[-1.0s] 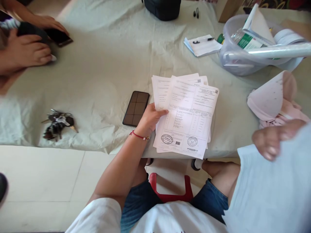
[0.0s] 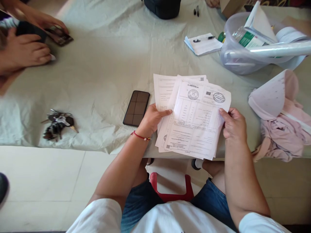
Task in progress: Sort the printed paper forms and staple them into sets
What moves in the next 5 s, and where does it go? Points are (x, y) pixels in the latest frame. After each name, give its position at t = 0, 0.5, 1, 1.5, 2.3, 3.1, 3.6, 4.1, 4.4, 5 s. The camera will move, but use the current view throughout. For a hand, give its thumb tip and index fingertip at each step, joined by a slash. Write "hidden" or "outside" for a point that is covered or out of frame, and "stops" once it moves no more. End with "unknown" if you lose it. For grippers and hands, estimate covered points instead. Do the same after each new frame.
stack of printed paper forms: (178, 116) (174, 117) (179, 119) (182, 119) (186, 118) (189, 116) (184, 117) (180, 114) (184, 114) (185, 115)
printed form with stamps: (199, 119) (207, 119) (229, 111) (222, 130) (195, 117) (203, 118) (206, 114) (223, 108) (232, 103) (200, 115)
left hand: (176, 110)/(172, 104) (174, 106)/(171, 104) (175, 108)/(173, 106) (177, 110)/(176, 108) (173, 107)/(173, 104) (173, 104)/(173, 105) (177, 106)/(174, 105) (172, 102)/(170, 101) stops
right hand: (219, 109)/(224, 112) (226, 110)/(230, 106) (247, 113)/(251, 102) (215, 111)/(211, 119) (227, 96)/(227, 98) (218, 108)/(219, 106) (221, 104)/(222, 107) (243, 102)/(248, 102) (244, 102)/(246, 100) (212, 108)/(215, 104)

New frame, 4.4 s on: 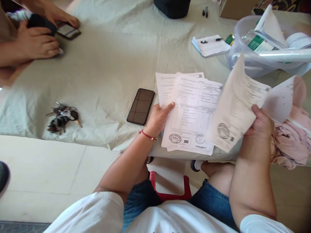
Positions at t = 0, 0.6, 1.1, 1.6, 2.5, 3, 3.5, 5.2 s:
stack of printed paper forms: (189, 115) (189, 116) (190, 116) (192, 117) (184, 108) (186, 110) (187, 112) (192, 114)
printed form with stamps: (237, 107) (204, 117) (208, 115) (210, 116) (227, 108) (239, 103) (235, 102) (224, 114)
left hand: (178, 102)/(176, 101) (177, 102)/(176, 104) (184, 110)/(179, 104) (181, 105)/(179, 104) (175, 108)/(176, 106) (176, 105)/(175, 107) (177, 101)/(178, 107) (181, 111)/(169, 90)
right hand: (250, 106)/(251, 104) (217, 110)/(220, 107) (223, 107)/(226, 105) (222, 108)/(226, 106) (242, 111)/(249, 101) (252, 112)/(263, 100) (247, 112)/(257, 101) (240, 111)/(245, 103)

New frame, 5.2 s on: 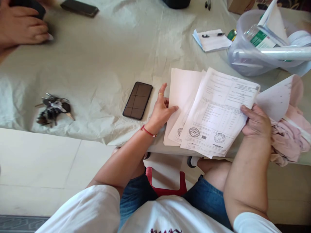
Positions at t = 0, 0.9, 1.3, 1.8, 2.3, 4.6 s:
stack of printed paper forms: (190, 110) (199, 98) (229, 67) (241, 79) (234, 87) (229, 85)
printed form with stamps: (222, 111) (202, 98) hidden hidden hidden hidden
left hand: (179, 107)/(167, 84) (185, 100)/(182, 96) (189, 81)/(187, 71) (196, 115)/(194, 98) (188, 112)/(188, 98) (188, 114)/(191, 101)
right hand: (238, 108)/(243, 101) (220, 102)/(225, 97) (235, 100)/(242, 94) (222, 113)/(231, 98) (215, 115)/(225, 103) (214, 114)/(212, 101)

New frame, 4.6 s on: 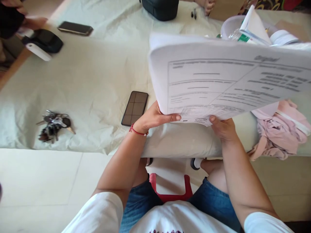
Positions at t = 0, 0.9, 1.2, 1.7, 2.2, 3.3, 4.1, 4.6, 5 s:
stack of printed paper forms: (219, 87) (193, 115) (192, 130) (190, 130) (191, 129) (191, 130) (193, 130) (193, 133) (194, 133)
left hand: (183, 118)/(185, 105) (177, 95)/(179, 100) (185, 105)/(186, 112) (179, 106)/(179, 113) (177, 107)/(179, 113) (171, 104)/(174, 110) (172, 102)/(177, 109) (170, 104)/(170, 113) (171, 104)/(171, 113)
right hand: (208, 115)/(206, 102) (215, 118)/(209, 119) (222, 106)/(224, 101) (219, 104)/(221, 109) (217, 102)/(221, 101) (213, 103)/(208, 103) (215, 103)/(209, 103) (214, 104)/(211, 107) (215, 103)/(215, 111)

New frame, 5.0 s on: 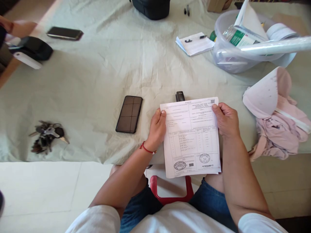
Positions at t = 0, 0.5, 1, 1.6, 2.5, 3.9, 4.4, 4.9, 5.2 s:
stack of printed paper forms: (191, 137) (191, 145) (191, 148) (192, 150) (191, 159) (201, 143) stops
left hand: (166, 107)/(167, 117) (177, 113)/(177, 121) (178, 113)/(178, 121) (181, 116)/(179, 124) (187, 122)/(184, 130) (177, 122)/(176, 128) (177, 123)/(180, 126) stops
right hand: (211, 104)/(212, 112) (203, 112)/(198, 109) (194, 115)/(188, 108) (191, 115)/(186, 109) (185, 115)/(185, 122) (195, 110)/(195, 115) (195, 110)/(191, 104) (195, 121)/(180, 110) (193, 122)/(180, 111)

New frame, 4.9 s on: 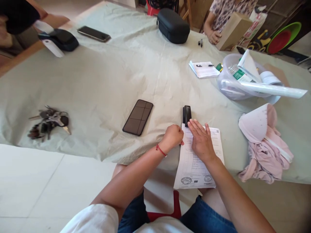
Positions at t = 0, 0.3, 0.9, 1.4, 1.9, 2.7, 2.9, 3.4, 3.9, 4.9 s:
stack of printed paper forms: (199, 157) (200, 158) (195, 158) (183, 151) (187, 131) (187, 116) (189, 117) (187, 120) (189, 124) (192, 125)
left hand: (181, 134)/(183, 137) (180, 133)/(183, 137) (180, 137)/(182, 141) (180, 129)/(178, 131) (165, 110)/(163, 111) (178, 116)/(179, 118) (179, 116)/(179, 117) (175, 115)/(176, 116) (175, 114)/(175, 118) (175, 118)/(172, 114)
right hand: (197, 134)/(185, 122) (195, 135)/(185, 123) (198, 130)/(189, 122) (214, 132)/(204, 131) (205, 127)/(201, 124) (204, 123)/(206, 121) (204, 123)/(210, 125) (215, 121)/(215, 124) (205, 124)/(208, 124) (216, 124)/(219, 124)

